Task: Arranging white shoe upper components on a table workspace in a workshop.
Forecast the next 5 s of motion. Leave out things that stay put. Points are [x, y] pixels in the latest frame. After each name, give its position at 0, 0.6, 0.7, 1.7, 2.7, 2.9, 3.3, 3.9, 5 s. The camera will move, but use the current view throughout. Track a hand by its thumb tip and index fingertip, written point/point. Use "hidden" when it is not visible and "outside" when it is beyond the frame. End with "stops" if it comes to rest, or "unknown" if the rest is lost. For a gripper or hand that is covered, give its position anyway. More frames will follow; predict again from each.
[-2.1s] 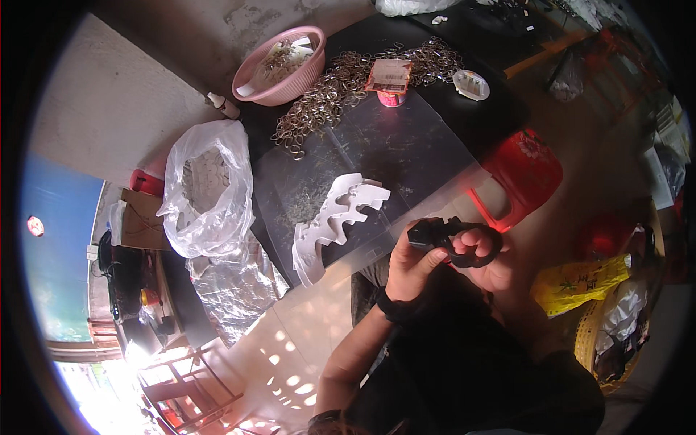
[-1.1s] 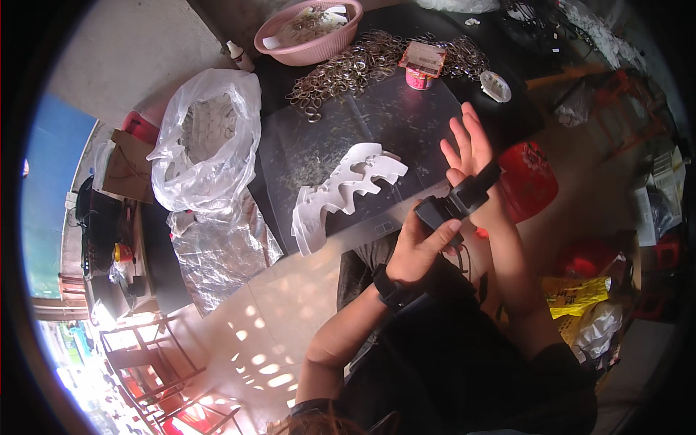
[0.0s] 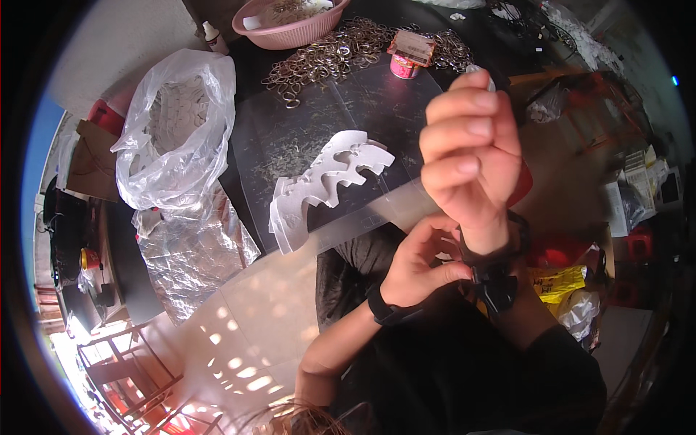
left hand: [468, 275]/[459, 224] [463, 251]/[466, 241] [463, 252]/[466, 245] [478, 282]/[463, 250] [447, 228]/[451, 216] [449, 231]/[456, 216] [433, 237]/[464, 233] [418, 255]/[413, 237] [422, 275]/[418, 247]
right hand: [505, 97]/[492, 71] [542, 119]/[552, 96] [544, 121]/[557, 99] [516, 98]/[517, 81] [450, 142]/[443, 134] [442, 153]/[433, 148] [458, 154]/[455, 156] [373, 163]/[372, 152] [438, 166]/[422, 159]

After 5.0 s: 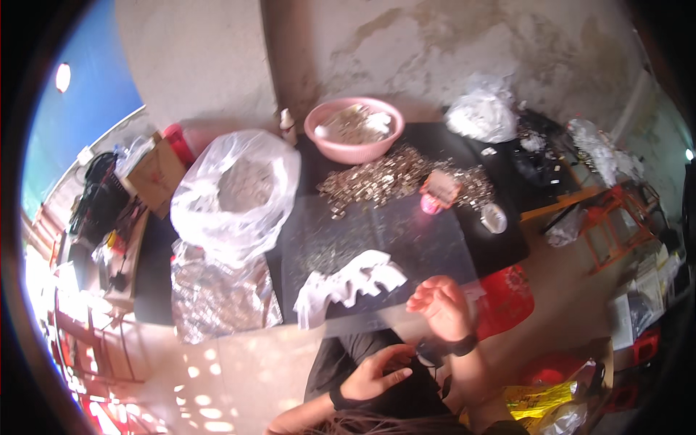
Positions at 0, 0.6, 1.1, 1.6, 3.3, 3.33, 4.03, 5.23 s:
white scalloped shoe upper piece: hidden hidden [354, 291] [347, 306] [353, 310] [354, 310] [349, 315] [346, 308]
left hand: [405, 372]/[408, 351] [327, 307]/[310, 298] [312, 305]/[304, 303] [313, 332]/[310, 321] [307, 330]/[307, 329] [307, 330]/[307, 329] [300, 334]/[299, 331] [304, 328]/[301, 324]
right hand: [433, 293]/[423, 286] [378, 271]/[384, 248] [397, 268]/[400, 266] [397, 294]/[391, 292] [414, 287]/[407, 290] [414, 286]/[407, 288] [412, 298]/[406, 297] [405, 284]/[400, 283]

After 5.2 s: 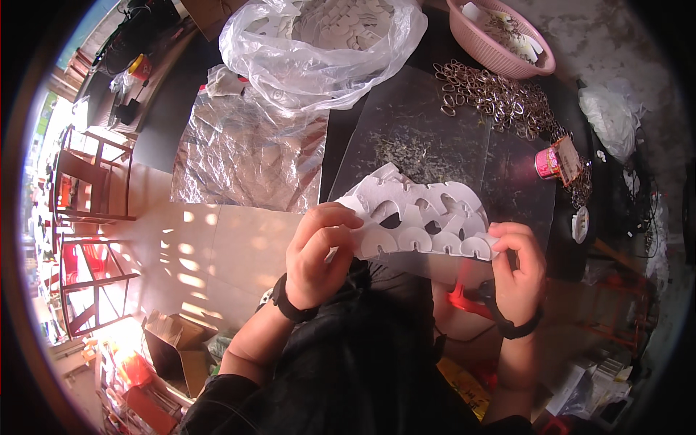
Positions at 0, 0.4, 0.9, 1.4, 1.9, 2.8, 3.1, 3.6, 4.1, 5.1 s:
stack of white shoe upper pieces: [415, 197] [415, 197] [415, 197] [415, 197] [415, 197] [430, 204] [428, 217] [423, 239] [415, 227] [317, 145]
white scalloped shoe upper piece: [422, 241] [423, 244] [417, 197] [419, 195] hidden hidden hidden hidden hidden hidden
left hand: [348, 240]/[352, 238] [347, 242]/[353, 242] [365, 207]/[363, 187] [371, 210]/[362, 180] [369, 202]/[363, 175] [382, 210]/[375, 165] [389, 231]/[381, 215] [377, 239]/[358, 229] [360, 240]/[359, 211] outside
right hand: [500, 248]/[501, 246] [499, 250]/[501, 246] [470, 218]/[473, 204] [483, 203]/[483, 190] [466, 180]/[473, 172] [464, 223]/[478, 193] [470, 230]/[486, 209] [474, 258]/[488, 250] [472, 248]/[482, 211] unknown

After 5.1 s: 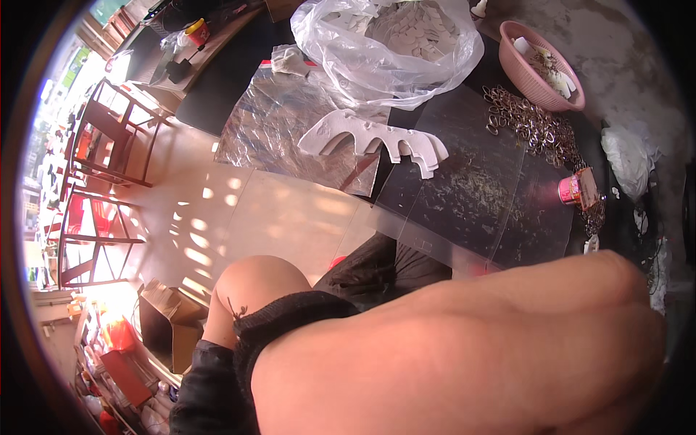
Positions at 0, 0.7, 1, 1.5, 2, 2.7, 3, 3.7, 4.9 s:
orange printed card lid: [587, 188] [587, 188] [587, 188] [585, 187] [580, 191] [578, 194] [575, 191] [584, 181] [610, 174]

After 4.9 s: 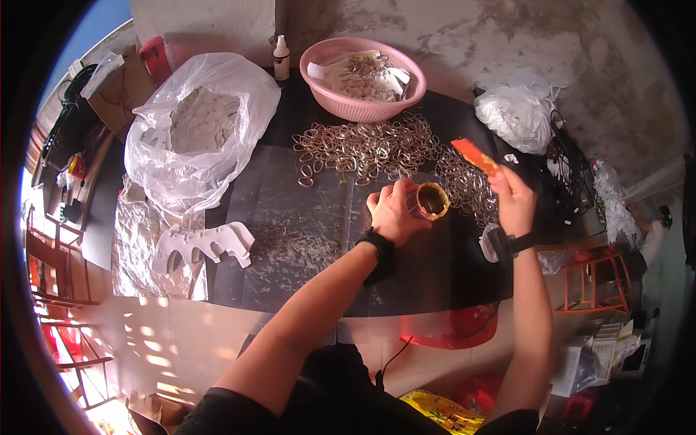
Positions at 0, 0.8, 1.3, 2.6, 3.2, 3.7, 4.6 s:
orange printed card lid: [475, 157] [434, 187] [433, 187] [435, 183] [434, 183] [433, 189] [433, 189]
small pink glue can: [428, 202] [427, 208] hidden [415, 208] stops
right hand: [500, 172]/[497, 165] [456, 211]/[454, 193] [457, 209]/[452, 194] [423, 206]/[420, 189] [418, 204]/[419, 187] [255, 283]/[266, 248] [245, 253]/[249, 217]

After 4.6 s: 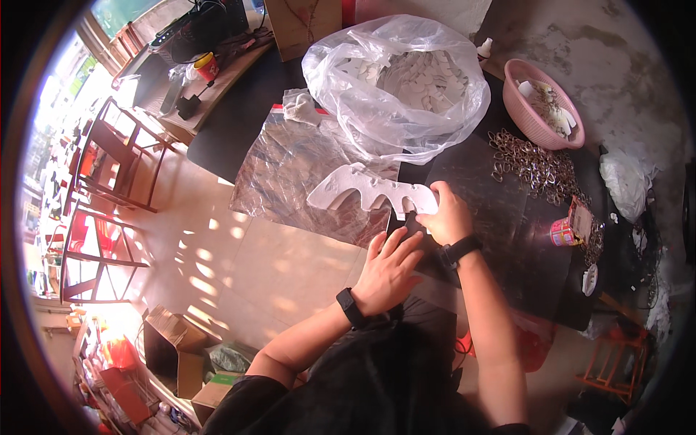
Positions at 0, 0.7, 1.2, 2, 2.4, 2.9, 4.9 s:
white scalloped shoe upper piece: hidden hidden [471, 249] [557, 271] [502, 228] [506, 283] [492, 258]
white scalloped shoe upper piece: hidden hidden [475, 251] [570, 272] [522, 218] stops
left hand: [415, 280]/[421, 253] [339, 190]/[332, 177] [432, 245]/[426, 236] [536, 264]/[550, 248] [471, 225]/[478, 198] [488, 280]/[497, 248] [477, 314]/[495, 276]
right hand: [418, 218]/[433, 186] [432, 209]/[440, 194] [523, 262]/[524, 258] [583, 303]/[584, 293] [534, 251]/[533, 247] [540, 295]/[539, 291] [542, 259]/[546, 253]

